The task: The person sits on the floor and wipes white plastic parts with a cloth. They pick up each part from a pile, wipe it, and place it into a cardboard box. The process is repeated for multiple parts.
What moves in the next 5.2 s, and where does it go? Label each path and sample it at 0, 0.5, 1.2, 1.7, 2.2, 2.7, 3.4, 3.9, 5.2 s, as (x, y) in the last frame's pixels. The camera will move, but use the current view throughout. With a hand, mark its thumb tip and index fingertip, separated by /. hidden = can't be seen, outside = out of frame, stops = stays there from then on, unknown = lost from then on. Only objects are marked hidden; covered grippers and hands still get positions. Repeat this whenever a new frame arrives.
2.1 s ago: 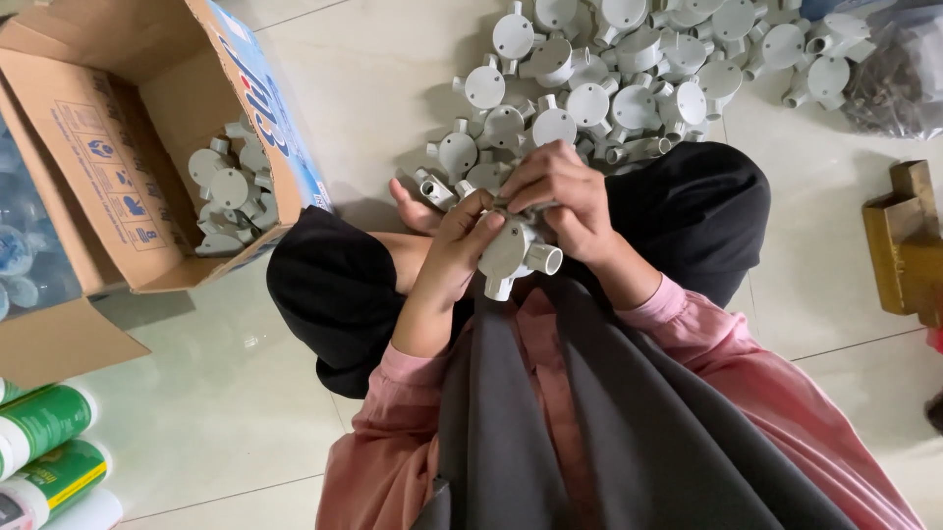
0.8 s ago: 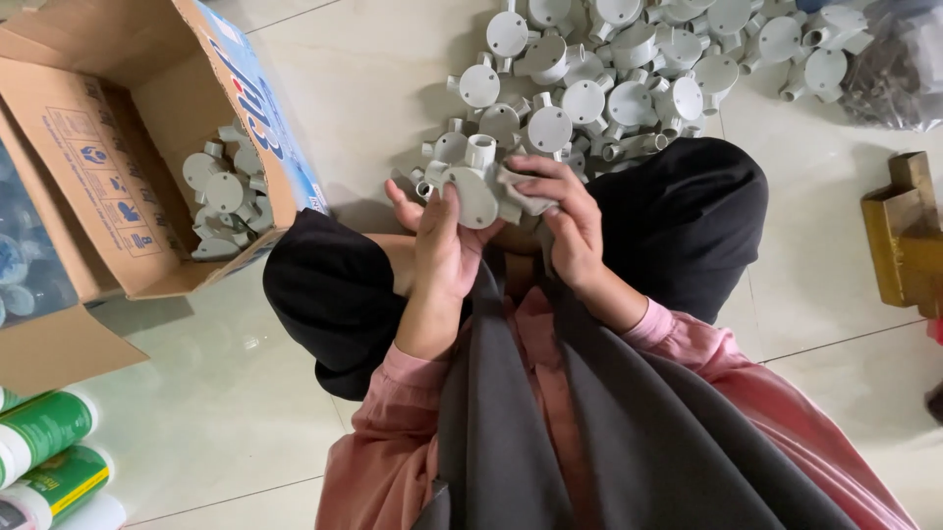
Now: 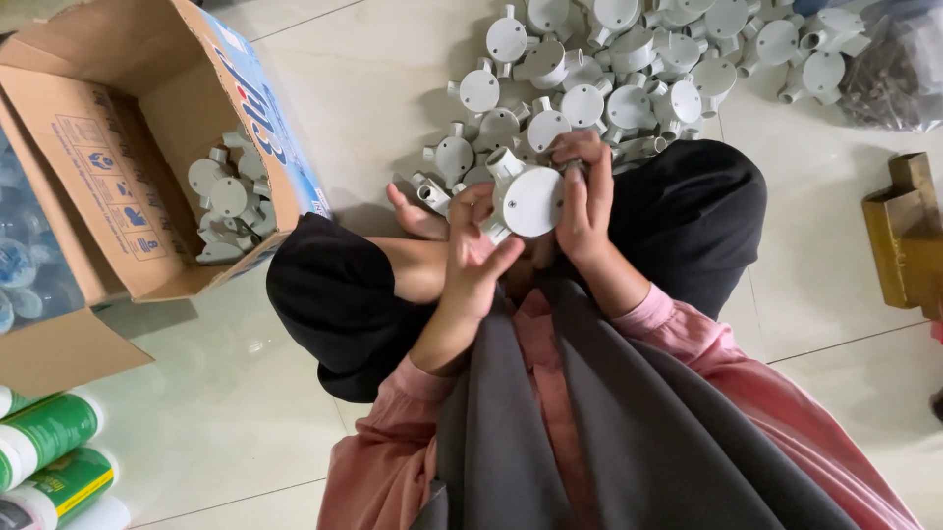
gray-brown wiping cloth: (569, 174) (544, 198) (525, 187) (501, 201) (499, 183) (499, 171) (471, 232) (485, 240) (540, 171)
white plastic junction box: (530, 200) (495, 196) (502, 207) (465, 205) (463, 202) (458, 209) (340, 197) (252, 208) hidden
left hand: (518, 237)/(487, 188) (503, 214)/(470, 182) (488, 214)/(468, 191) (427, 214)/(397, 184) (444, 211)/(463, 180) (416, 213)/(387, 194) (314, 208)/(314, 190) (264, 204)/(229, 192) (494, 221)/(478, 168)
right hand: (575, 173)/(555, 165) (559, 196)/(543, 170) (542, 194)/(514, 184) (513, 234)/(487, 210) (492, 237)/(464, 220) (484, 226)/(460, 203) (458, 161)/(443, 164) (461, 186)/(445, 193) (552, 172)/(538, 141)

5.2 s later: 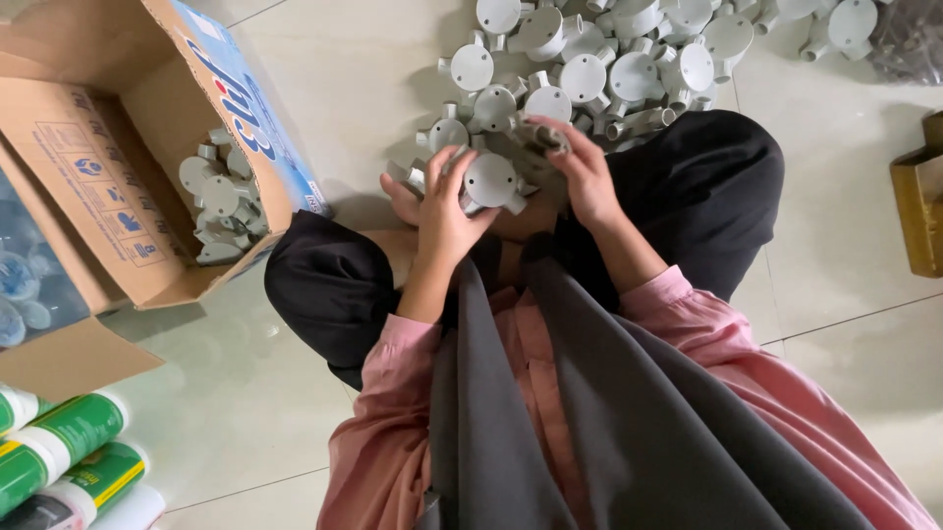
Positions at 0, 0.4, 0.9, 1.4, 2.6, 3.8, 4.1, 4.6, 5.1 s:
gray-brown wiping cloth: (533, 155) (529, 179) (510, 182) (527, 166) (512, 191) (492, 236) (515, 188) (511, 185) (479, 244)
white plastic junction box: (489, 180) (483, 198) (499, 250) (505, 258) (452, 211) (484, 260) (495, 272) (492, 242) (400, 207)
left hand: (489, 208)/(469, 153) (492, 206)/(462, 161) (498, 247)/(494, 205) (505, 258)/(512, 262) (464, 208)/(431, 206) (463, 238)/(456, 221) (510, 262)/(494, 224) (517, 245)/(452, 177) (385, 198)/(373, 195)
right hand: (547, 155)/(530, 123) (532, 189)/(524, 151) (536, 176)/(503, 172) (573, 182)/(528, 165) (542, 202)/(495, 179) (508, 241)/(476, 238) (537, 181)/(496, 180) (516, 150)/(501, 186) (496, 196)/(478, 205)

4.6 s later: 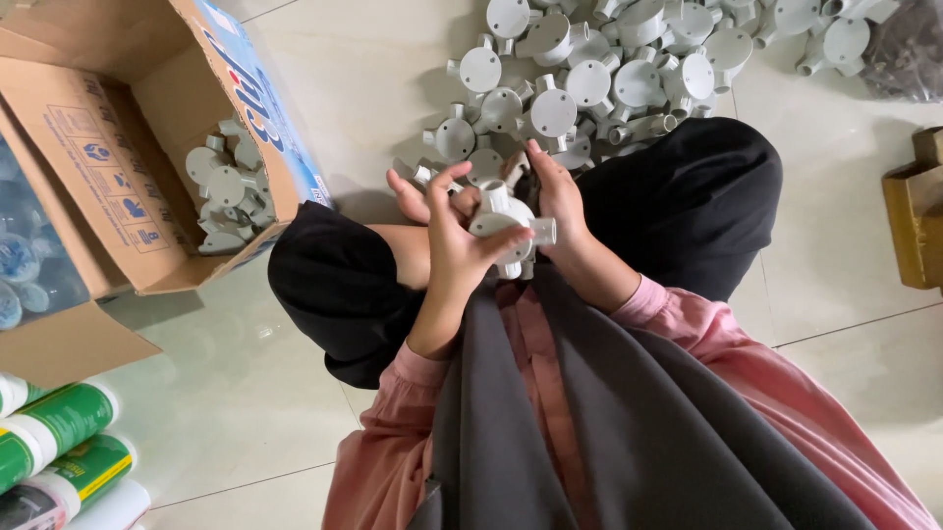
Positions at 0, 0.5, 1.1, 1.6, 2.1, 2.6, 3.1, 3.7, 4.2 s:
gray-brown wiping cloth: (522, 180) (485, 240) (499, 206) (495, 162) (467, 184) (511, 199) (471, 169) (502, 215) (461, 246)
white plastic junction box: (504, 231) (417, 191) (445, 173) (454, 176) (440, 191) (468, 192) (455, 208) (348, 215) (205, 193)
left hand: (525, 238)/(464, 170) (400, 186)/(386, 183) (451, 189)/(407, 167) (439, 207)/(419, 148) (409, 202)/(397, 162) (428, 179)/(414, 160) (419, 203)/(389, 168) (340, 222)/(348, 170) (255, 197)/(200, 182)
right hand: (528, 145)/(512, 181) (505, 192)/(486, 202) (523, 204)/(487, 176) (500, 226)/(463, 186) (468, 234)/(441, 194) (525, 173)/(493, 152) (476, 201)/(452, 159) (505, 156)/(506, 161) (454, 214)/(452, 207)

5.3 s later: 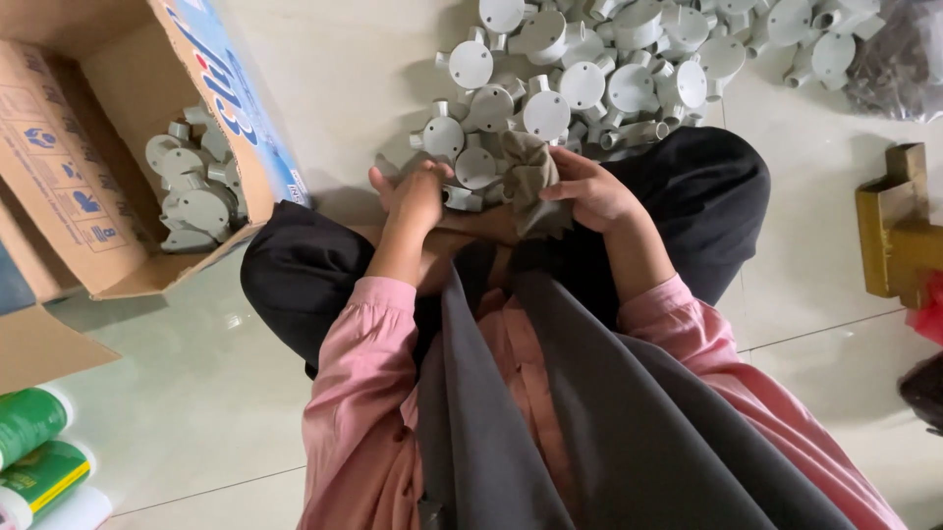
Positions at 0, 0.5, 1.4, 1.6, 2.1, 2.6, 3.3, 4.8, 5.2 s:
gray-brown wiping cloth: (530, 184) (497, 166) (527, 157) (508, 162) (518, 142) (532, 164) (511, 183) (502, 168) (487, 179)
white plastic junction box: (461, 197) (483, 188) (498, 176) (474, 173) (456, 180) (489, 174) (467, 166) (452, 160) (446, 169)
left hand: (429, 213)/(446, 177) (496, 184)/(471, 178) (500, 187)/(492, 163) (480, 178)/(458, 157) (473, 174)/(445, 156) (495, 188)/(480, 143) (474, 175)/(446, 150) (459, 171)/(439, 161) (470, 168)/(424, 149)
right hand: (541, 197)/(529, 154) (507, 175)/(503, 148) (534, 142)/(533, 132) (509, 155)/(506, 140) (523, 162)/(519, 135) (545, 132)/(531, 144) (507, 151)/(501, 150) (509, 160)/(505, 155) (484, 188)/(483, 171)

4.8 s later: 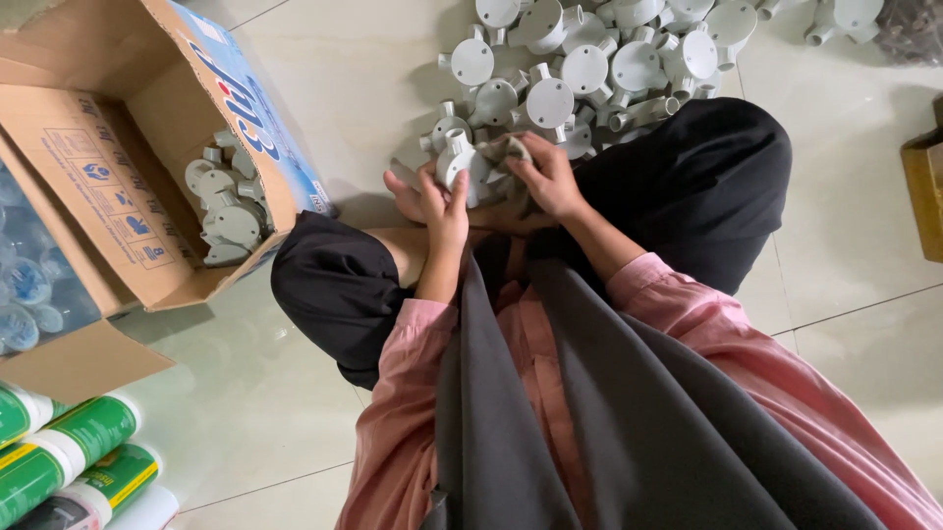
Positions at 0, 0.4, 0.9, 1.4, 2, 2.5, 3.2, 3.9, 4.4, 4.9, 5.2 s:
gray-brown wiping cloth: (502, 165) (491, 177) (482, 154) (466, 167) (504, 168) (487, 146) (471, 167) (483, 158) (486, 145) (498, 143) (467, 159)
white plastic junction box: (455, 162) (451, 171) (453, 171) (438, 164) (429, 169) (469, 172) (455, 167) (455, 161) (459, 174) (466, 172) (449, 170)
left hand: (462, 171)/(443, 164) (473, 168)/(428, 154) (432, 158)/(451, 139) (436, 154)/(420, 149) (408, 157)/(383, 159) (465, 161)/(430, 143) (451, 151)/(433, 146) (448, 164)/(434, 137) (420, 162)/(444, 149) (424, 167)/(396, 171) (409, 163)/(437, 145)
right hand: (508, 156)/(504, 151) (488, 186)/(486, 170) (475, 201)/(460, 174) (465, 207)/(445, 183) (509, 167)/(502, 145) (489, 175)/(470, 149) (481, 196)/(454, 178) (487, 198)/(465, 180) (484, 181)/(461, 158) (498, 168)/(478, 140) (470, 193)/(443, 175)

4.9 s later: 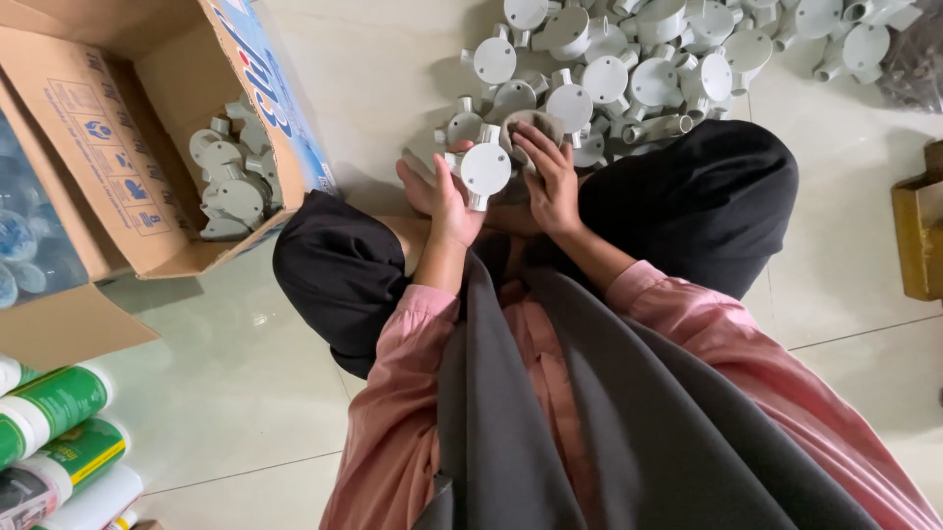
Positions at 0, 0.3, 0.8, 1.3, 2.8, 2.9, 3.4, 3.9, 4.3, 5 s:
gray-brown wiping cloth: (528, 140) (497, 152) (465, 166) (468, 195) (535, 189) (536, 186) (535, 147) (485, 170) stops
white plastic junction box: (485, 168) (471, 163) (454, 147) (215, 171) (211, 56) stops
white plastic junction box: hidden hidden hidden hidden (502, 155) (500, 154) (494, 165) (481, 163) (488, 171) (491, 169)
left hand: (446, 158)/(414, 160) (434, 151)/(463, 136) (427, 149)/(425, 144) (222, 161)/(207, 152) (508, 193)/(507, 152) (503, 189)/(503, 153) (510, 183)/(467, 118) (468, 155)/(485, 145) (464, 145)/(499, 144) (464, 150)/(504, 148)
right hand: (524, 164)/(509, 134) (495, 186)/(472, 166) (477, 195)/(448, 186) (469, 159)/(460, 168) (523, 187)/(537, 152) (522, 187)/(533, 147) (541, 172)/(539, 123) (494, 192)/(483, 161) (503, 184)/(485, 161) (507, 174)/(484, 163)

